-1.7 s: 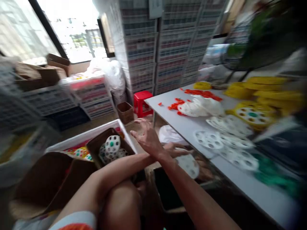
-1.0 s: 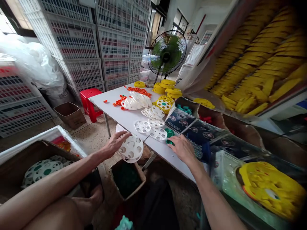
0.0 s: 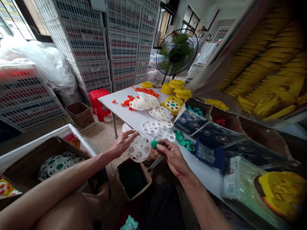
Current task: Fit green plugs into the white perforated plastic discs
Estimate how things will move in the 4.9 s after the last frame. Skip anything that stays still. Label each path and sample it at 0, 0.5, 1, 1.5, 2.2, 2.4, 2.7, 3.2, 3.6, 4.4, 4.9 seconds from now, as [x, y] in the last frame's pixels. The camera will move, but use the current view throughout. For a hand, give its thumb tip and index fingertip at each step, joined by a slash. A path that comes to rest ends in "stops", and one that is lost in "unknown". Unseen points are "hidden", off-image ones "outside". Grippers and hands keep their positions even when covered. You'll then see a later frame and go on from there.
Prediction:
stack of white perforated discs: [139, 148] [139, 148] [137, 147] [136, 145] [137, 146] [140, 146] [139, 145] [140, 153] [139, 156] [135, 148] [137, 147]
white perforated disc: hidden hidden hidden hidden [139, 147] [140, 147] [139, 146] [144, 147] [154, 133] [57, 166] [57, 166]
green plug: [154, 144] [154, 146] [144, 147] [141, 148] [140, 148] [140, 148] [139, 146] [144, 146] [154, 132] [59, 168] [59, 168]
left hand: [138, 133]/[139, 136] [139, 133]/[140, 136] [138, 133]/[140, 137] [139, 134]/[141, 137] [141, 135]/[142, 139] [140, 135]/[142, 140] [139, 133]/[141, 138] [135, 131]/[143, 138] [139, 149]/[142, 142] [137, 138]/[137, 137] [137, 135]/[138, 135]
right hand: [157, 145]/[156, 143] [154, 146]/[155, 141] [143, 146]/[145, 143] [142, 145]/[142, 144] [141, 146]/[146, 144] [142, 146]/[149, 139] [141, 145]/[147, 140] [143, 146]/[153, 142] [151, 131]/[157, 130] [180, 138]/[178, 136] [184, 140]/[183, 139]

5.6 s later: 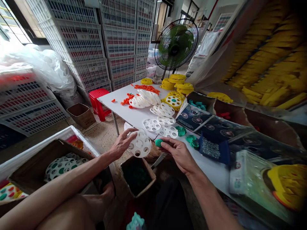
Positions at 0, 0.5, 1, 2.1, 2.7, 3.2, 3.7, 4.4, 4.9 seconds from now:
stack of white perforated discs: [140, 144] [140, 144] [139, 140] [140, 140] [139, 141] [139, 143] [137, 140] [130, 147] hidden
white perforated disc: hidden hidden hidden [141, 141] [141, 142] [141, 143] [139, 139] [122, 129] [57, 170]
green plug: [159, 143] [152, 143] [143, 144] hidden [141, 143] [140, 143] [139, 140] [122, 129] [59, 171]
left hand: [138, 133]/[139, 132] [139, 133]/[140, 132] [140, 135]/[141, 131] [138, 131]/[138, 130] [139, 132]/[140, 130] [138, 132]/[139, 130] [135, 131]/[136, 130] [128, 131]/[130, 133] unknown
right hand: [161, 143]/[159, 139] [153, 144]/[152, 140] [144, 143]/[145, 141] unknown

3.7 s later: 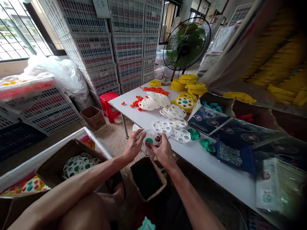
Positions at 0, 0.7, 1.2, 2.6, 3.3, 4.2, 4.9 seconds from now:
stack of white perforated discs: [148, 142] [141, 148] hidden [147, 142] stops
white perforated disc: [150, 141] [134, 131] [76, 167] stops
green plug: [149, 142] [134, 130] [77, 168] stops
green plug: hidden hidden hidden hidden [183, 141] [160, 146] [148, 146]
left hand: [146, 133]/[147, 132] [139, 133]/[141, 135] unknown
right hand: [148, 142]/[155, 135] [134, 127]/[137, 121] [140, 137]/[137, 135] [204, 140]/[202, 140] [183, 140]/[182, 137] [161, 145]/[160, 142] [149, 145]/[148, 143]

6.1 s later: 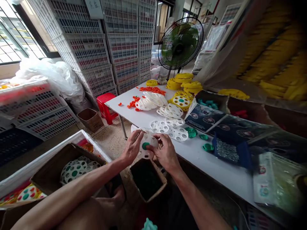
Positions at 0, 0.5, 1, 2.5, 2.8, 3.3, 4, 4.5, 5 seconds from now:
stack of white perforated discs: [146, 144] [145, 145] [145, 148] [143, 150] [142, 151] [140, 151] [144, 148] [143, 140] [145, 157]
white perforated disc: [147, 145] [146, 145] [145, 148] [144, 147] [150, 143] [158, 140] [160, 141] [157, 145] [163, 144]
green plug: [145, 146] [144, 148] [144, 148] [145, 145] [151, 140] [156, 140] [158, 142] [160, 143] [163, 143]
left hand: [144, 133]/[146, 137] [143, 132]/[146, 136] [143, 133]/[146, 137] [136, 128]/[143, 138] [143, 136]/[141, 138] [143, 136]/[144, 137] [149, 141]/[147, 145] [148, 142]/[148, 139] [148, 138]/[150, 134]
right hand: [147, 143]/[152, 138] [145, 146]/[151, 140] [144, 148]/[146, 141] [146, 142]/[145, 139] [153, 136]/[149, 135] [159, 139]/[160, 130] [161, 141]/[165, 140] [166, 149]/[164, 148] [177, 156]/[168, 155]

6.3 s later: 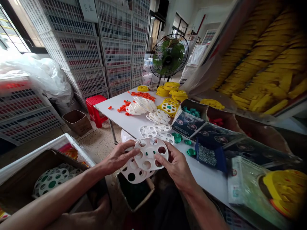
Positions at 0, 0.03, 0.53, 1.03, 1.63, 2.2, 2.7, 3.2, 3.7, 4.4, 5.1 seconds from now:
stack of white perforated discs: [135, 169] [136, 169] [138, 175] [137, 175] [135, 175] [130, 168] [140, 160] [134, 154] [135, 154] [137, 152] [162, 146]
white perforated disc: [151, 154] [151, 154] [147, 156] [145, 157] [153, 145] [48, 185] stops
green plug: [150, 154] [151, 154] [149, 155] [146, 154] [151, 145] hidden hidden hidden hidden hidden hidden
green plug: hidden hidden hidden hidden hidden hidden hidden hidden [178, 139] [177, 139] [174, 150]
left hand: [141, 149]/[144, 152] [140, 149]/[143, 152] [146, 157]/[146, 160] [144, 156]/[145, 161] [140, 163]/[143, 160] [110, 151]/[113, 151] [139, 149]/[140, 143] [133, 142]/[135, 139] [135, 141]/[136, 139] [137, 139]/[138, 136] [160, 133]/[160, 130]
right hand: [155, 152]/[154, 142] [155, 153]/[153, 143] [153, 157]/[151, 148] [151, 156]/[150, 148] [154, 146]/[158, 141] [83, 172]/[78, 165] [170, 153]/[168, 151] [176, 147]/[173, 142] [181, 141]/[177, 137] [179, 142]/[176, 136] [179, 151]/[177, 148]

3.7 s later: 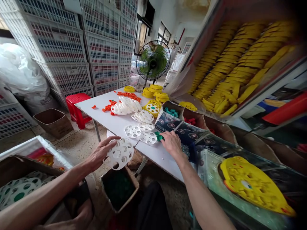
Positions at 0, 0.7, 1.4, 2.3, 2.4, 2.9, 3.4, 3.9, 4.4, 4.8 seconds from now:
stack of white perforated discs: [119, 153] [121, 151] [145, 145] [140, 144] [141, 144] [142, 146] [139, 146] [133, 145] [135, 145] [132, 150]
green plug: [160, 137] [159, 138] [155, 147] [139, 151] [139, 152] [138, 152] [137, 150] [131, 149] [134, 150] [132, 152]
left hand: [119, 141]/[121, 139] [121, 139]/[122, 136] [143, 132]/[144, 129] [139, 138]/[144, 134] [139, 138]/[145, 134] [139, 137]/[142, 134] [136, 135]/[139, 131] [134, 132]/[135, 130] [135, 131]/[135, 130] [130, 136]/[136, 136]
right hand: [163, 139]/[160, 136] [160, 140]/[158, 134] [159, 148]/[157, 145] [141, 152]/[141, 153] [141, 151]/[142, 152] [140, 151]/[153, 144] [139, 150]/[146, 142] [134, 151]/[143, 141] [134, 154]/[144, 144] [133, 151]/[141, 146]

